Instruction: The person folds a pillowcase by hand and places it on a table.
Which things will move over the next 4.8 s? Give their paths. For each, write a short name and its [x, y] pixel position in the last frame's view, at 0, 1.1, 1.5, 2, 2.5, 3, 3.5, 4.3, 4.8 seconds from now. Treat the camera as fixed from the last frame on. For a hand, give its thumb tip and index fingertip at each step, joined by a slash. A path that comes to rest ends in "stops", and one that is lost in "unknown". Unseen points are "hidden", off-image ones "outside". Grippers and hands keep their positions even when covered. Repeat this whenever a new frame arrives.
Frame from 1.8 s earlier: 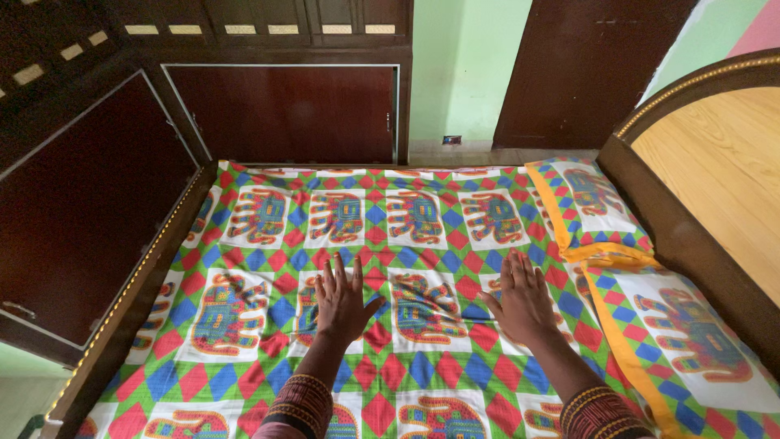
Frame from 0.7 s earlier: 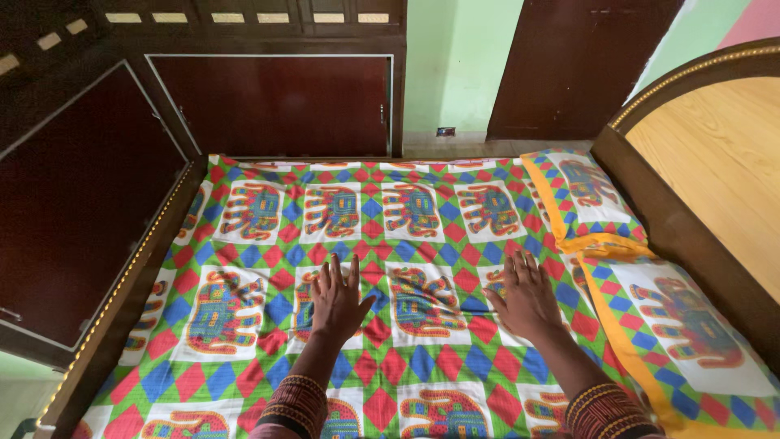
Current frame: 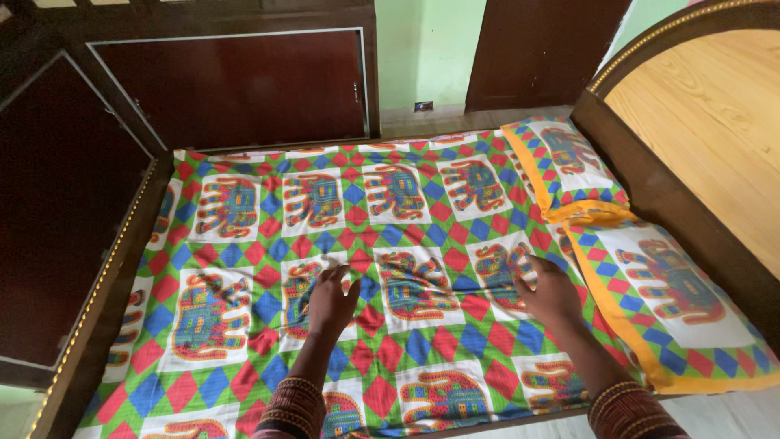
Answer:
left hand: [358, 280]/[347, 264] [497, 308]/[490, 301] [536, 290]/[530, 292] [566, 280]/[559, 279] [598, 270]/[591, 272] [620, 294]/[611, 300] [639, 321]/[617, 327] [654, 327]/[617, 333] [657, 311]/[635, 318]
right hand: [516, 279]/[528, 257] [679, 325]/[679, 319] [694, 322]/[694, 320] [719, 310]/[725, 302] [734, 302]/[740, 296] [748, 288]/[755, 287] [723, 298]/[729, 294] [718, 301]/[710, 307] [724, 293]/[716, 294]

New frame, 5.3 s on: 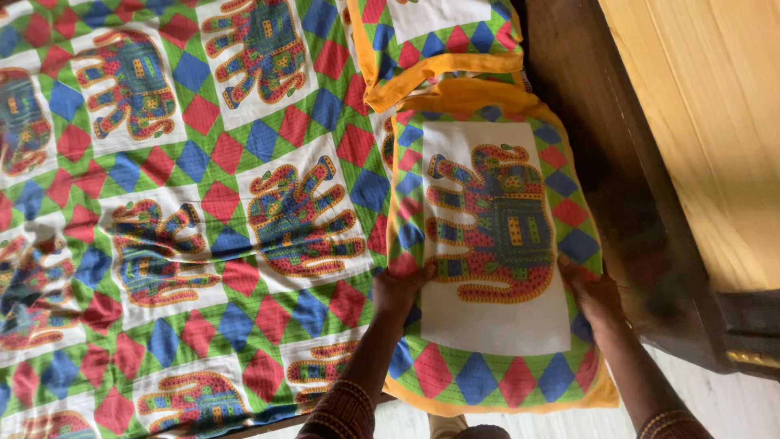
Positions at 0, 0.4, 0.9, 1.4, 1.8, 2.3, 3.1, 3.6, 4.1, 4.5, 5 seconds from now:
elephant-print pillowcase with orange border: [494, 238] [434, 263] [322, 270] [221, 289] [204, 279] [221, 272] [217, 268] [220, 272] [182, 283] [102, 319] [116, 342]
left hand: [432, 269]/[420, 272] [357, 270]/[349, 267] [243, 272]/[221, 264] [137, 277]/[125, 251] [123, 260]/[116, 244] [147, 255]/[136, 240] [146, 353]/[123, 341] [126, 348]/[121, 363] [85, 354]/[88, 349] outside outside
right hand: [564, 264]/[564, 276] [515, 296]/[507, 294] [391, 322]/[397, 312] [254, 366]/[266, 359] [196, 374]/[204, 380] [196, 377]/[220, 400] [329, 244]/[343, 231] [310, 258]/[327, 234] [282, 272]/[288, 237] [213, 302]/[214, 265] [192, 337]/[196, 298]

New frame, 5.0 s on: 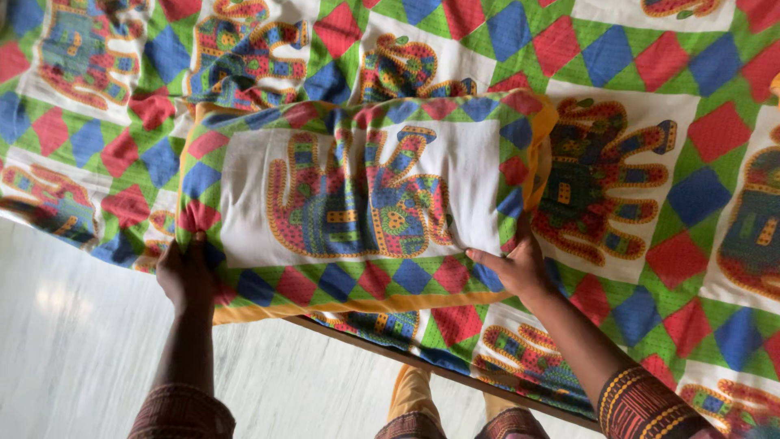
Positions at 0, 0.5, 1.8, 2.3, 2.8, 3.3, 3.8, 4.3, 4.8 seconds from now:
left hand: [200, 234]/[196, 243] [259, 226]/[220, 217] [531, 294]/[571, 250] [525, 309]/[515, 299] [522, 315]/[528, 292] [494, 331]/[503, 311] [427, 324]/[439, 298] [466, 296]/[484, 275] [501, 278]/[555, 248]
right hand: [469, 254]/[490, 210] [532, 228]/[532, 217] [550, 284]/[542, 270] [532, 307]/[528, 294] [511, 285]/[504, 273] [497, 299]/[496, 273] [520, 301]/[516, 279] [530, 273]/[521, 231] [494, 242]/[492, 215]

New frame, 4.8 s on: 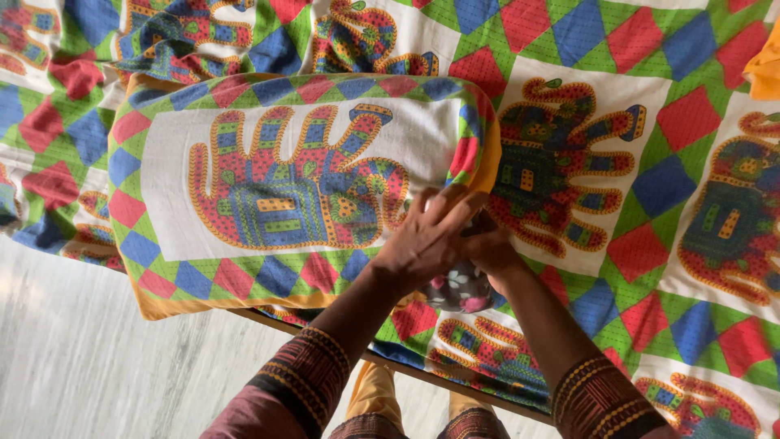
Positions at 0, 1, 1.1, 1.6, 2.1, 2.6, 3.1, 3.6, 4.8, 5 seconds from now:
elephant-print pillowcase with orange border: [299, 189] [269, 185] [266, 184] [277, 187] [275, 182] [256, 181] [235, 187] [255, 191] [234, 194] [230, 197]
dark grey floral pillow: [461, 287] [449, 216] [449, 219] [449, 223] [446, 239] [447, 222] [431, 211] [438, 211] [427, 213] [420, 218]
left hand: [448, 271]/[504, 239] [418, 128]/[447, 99] [425, 138]/[455, 111] [412, 159]/[430, 130] [442, 155]/[473, 122] [418, 124]/[425, 109] [325, 134]/[338, 106] [393, 224]/[363, 169] [377, 313]/[315, 273] [366, 315]/[317, 275]
right hand: [447, 230]/[449, 202] [442, 270]/[445, 238] [443, 265]/[447, 234] [446, 174]/[454, 162] [436, 171]/[442, 140] [444, 209]/[453, 178] [453, 196]/[465, 171] [439, 267]/[473, 215] [420, 321]/[432, 285] [417, 311]/[430, 281]

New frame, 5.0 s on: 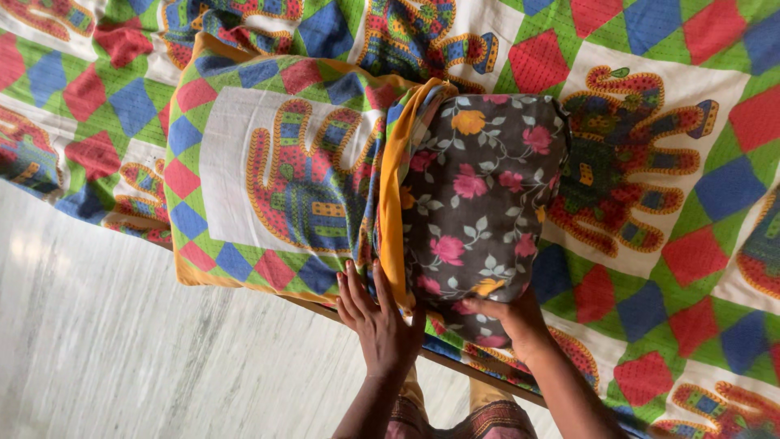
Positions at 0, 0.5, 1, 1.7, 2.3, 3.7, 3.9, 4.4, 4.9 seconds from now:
elephant-print pillowcase with orange border: [290, 177] [292, 173] [281, 161] [293, 172] [299, 174] [272, 163] [286, 163] [279, 168] [262, 164]
dark grey floral pillow: [478, 210] [478, 214] [460, 222] [494, 214] [490, 215] [483, 216] [487, 214] [482, 217] [470, 189]
left hand: [419, 306]/[375, 262] [363, 284]/[363, 264] [287, 272]/[287, 253] [350, 222]/[349, 205] [422, 182]/[443, 131] [376, 112]/[386, 95] [398, 162]/[385, 114] [364, 235]/[383, 172] [315, 232]/[335, 192]
right hand: [470, 305]/[483, 275] [495, 310]/[500, 265] [512, 310]/[516, 271] [541, 191]/[559, 160] [522, 180]/[533, 146] [551, 209]/[573, 182] [542, 231]/[578, 194] [508, 274]/[522, 243] [533, 224]/[545, 198]

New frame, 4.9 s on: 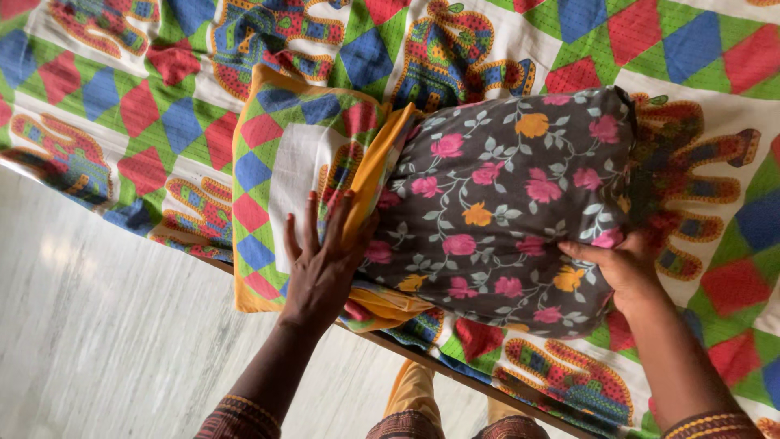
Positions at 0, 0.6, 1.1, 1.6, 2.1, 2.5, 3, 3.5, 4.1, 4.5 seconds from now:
elephant-print pillowcase with orange border: [305, 189] [320, 202] [316, 203] [320, 192] [316, 196] [308, 187] [306, 182] [308, 186] [330, 245] [315, 232]
dark grey floral pillow: [500, 213] [507, 211] [505, 210] [488, 212] [486, 215] [488, 228] [482, 234] [486, 251] [487, 255] [477, 253]
left hand: [352, 255]/[374, 217] [425, 343]/[434, 321] [394, 338]/[395, 323] [317, 331]/[322, 317] [373, 303]/[391, 274] [376, 234]/[384, 189] [390, 205]/[404, 170] [420, 150]/[424, 134] [366, 120]/[357, 121] [313, 126]/[321, 113]
right hand: [565, 250]/[576, 224] [461, 318]/[446, 288] [479, 283]/[451, 267] [518, 283]/[488, 270] [451, 299]/[468, 266] [422, 168]/[443, 116] [425, 192]/[462, 136] [422, 217]/[450, 162] [434, 237]/[481, 218] [439, 235]/[494, 227]

